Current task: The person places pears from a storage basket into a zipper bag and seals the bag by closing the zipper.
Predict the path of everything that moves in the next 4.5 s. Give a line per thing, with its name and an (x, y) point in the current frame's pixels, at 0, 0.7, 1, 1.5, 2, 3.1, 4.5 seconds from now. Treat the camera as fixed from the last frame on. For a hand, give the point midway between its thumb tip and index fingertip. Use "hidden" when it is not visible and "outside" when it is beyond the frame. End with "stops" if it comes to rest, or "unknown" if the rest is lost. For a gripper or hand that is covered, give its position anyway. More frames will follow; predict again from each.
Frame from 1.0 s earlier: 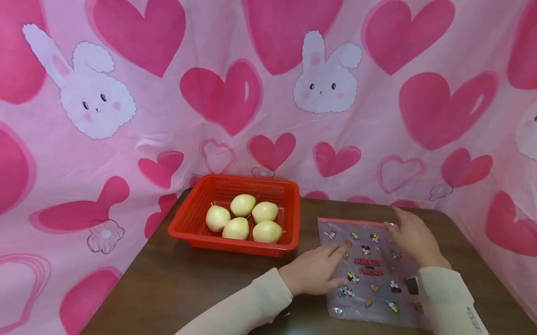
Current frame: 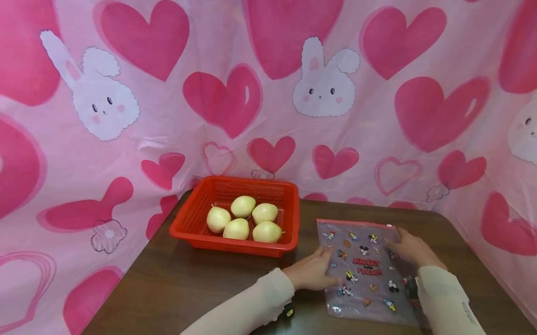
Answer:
clear cartoon-print zipper bag: (368, 270) (370, 269) (370, 268) (369, 268) (373, 271) (384, 251) (374, 212)
left hand: (340, 267) (343, 256) (341, 255) (333, 249) (327, 241) (350, 219) (325, 170)
right hand: (395, 236) (391, 238) (393, 234) (401, 232) (408, 227) (427, 207) (434, 190)

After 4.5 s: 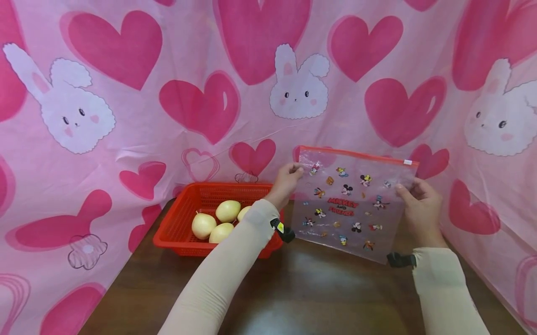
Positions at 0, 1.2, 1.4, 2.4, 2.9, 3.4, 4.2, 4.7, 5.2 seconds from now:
clear cartoon-print zipper bag: (350, 205) (336, 215) (335, 217) (335, 225) (338, 229) (340, 226) (338, 212) (338, 193) (332, 194)
left hand: (305, 168) (301, 168) (302, 170) (331, 186) (334, 188) (338, 189) (322, 181) (296, 170) (306, 175)
right hand: (403, 180) (382, 211) (379, 215) (367, 223) (375, 203) (352, 186) (366, 180) (385, 173) (358, 181)

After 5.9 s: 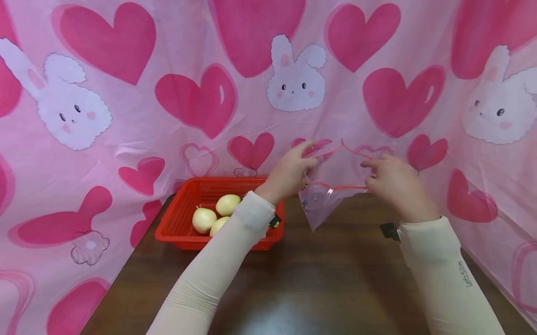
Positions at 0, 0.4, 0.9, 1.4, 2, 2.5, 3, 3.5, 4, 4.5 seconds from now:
clear cartoon-print zipper bag: (331, 182) (332, 184) (333, 190) (328, 209) (330, 215) (322, 214) (324, 214) (329, 220) stops
left hand: (313, 172) (299, 182) (302, 188) (294, 178) (303, 179) (298, 177) (295, 179) (295, 184) stops
right hand: (368, 174) (363, 168) (367, 168) (371, 177) (367, 183) (359, 189) (355, 183) (375, 179) (367, 181) (362, 177)

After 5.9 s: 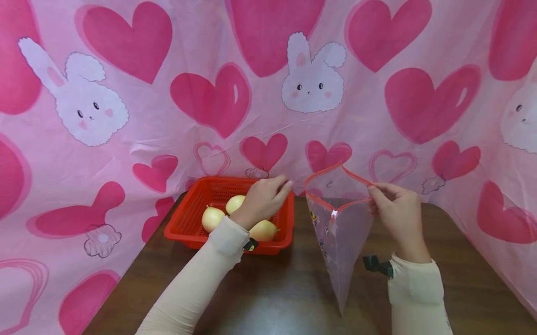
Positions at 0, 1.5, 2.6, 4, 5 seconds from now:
left hand: (290, 190) (272, 218) (277, 226) (270, 241) (268, 241)

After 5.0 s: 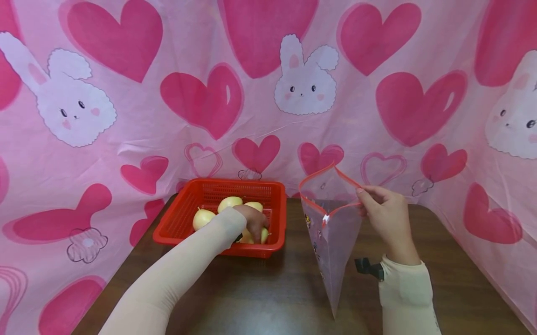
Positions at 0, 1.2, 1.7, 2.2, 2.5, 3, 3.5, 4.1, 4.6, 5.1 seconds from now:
yellow pear: (255, 234) (255, 232) (255, 230) (256, 225) (255, 223) (254, 222) (257, 217) (279, 206) (293, 201) (302, 212)
left hand: (261, 244) (262, 242) (264, 236) (265, 231) (265, 228) (264, 228) (266, 222) (286, 208) (300, 202) (310, 215)
right hand: (359, 190) (359, 191) (360, 191) (356, 193) (345, 196) (326, 203) stops

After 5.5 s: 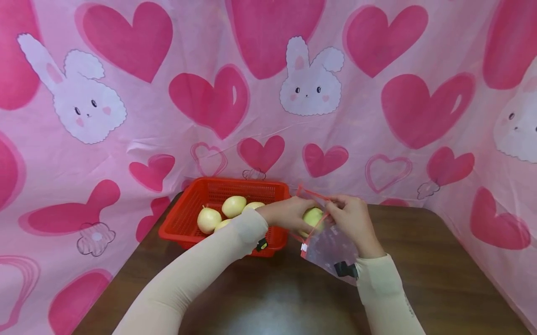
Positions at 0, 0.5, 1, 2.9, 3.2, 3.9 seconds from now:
yellow pear: (312, 221) (317, 230) (321, 237) hidden hidden (335, 243)
left hand: (321, 226) (321, 236) (319, 242) unknown

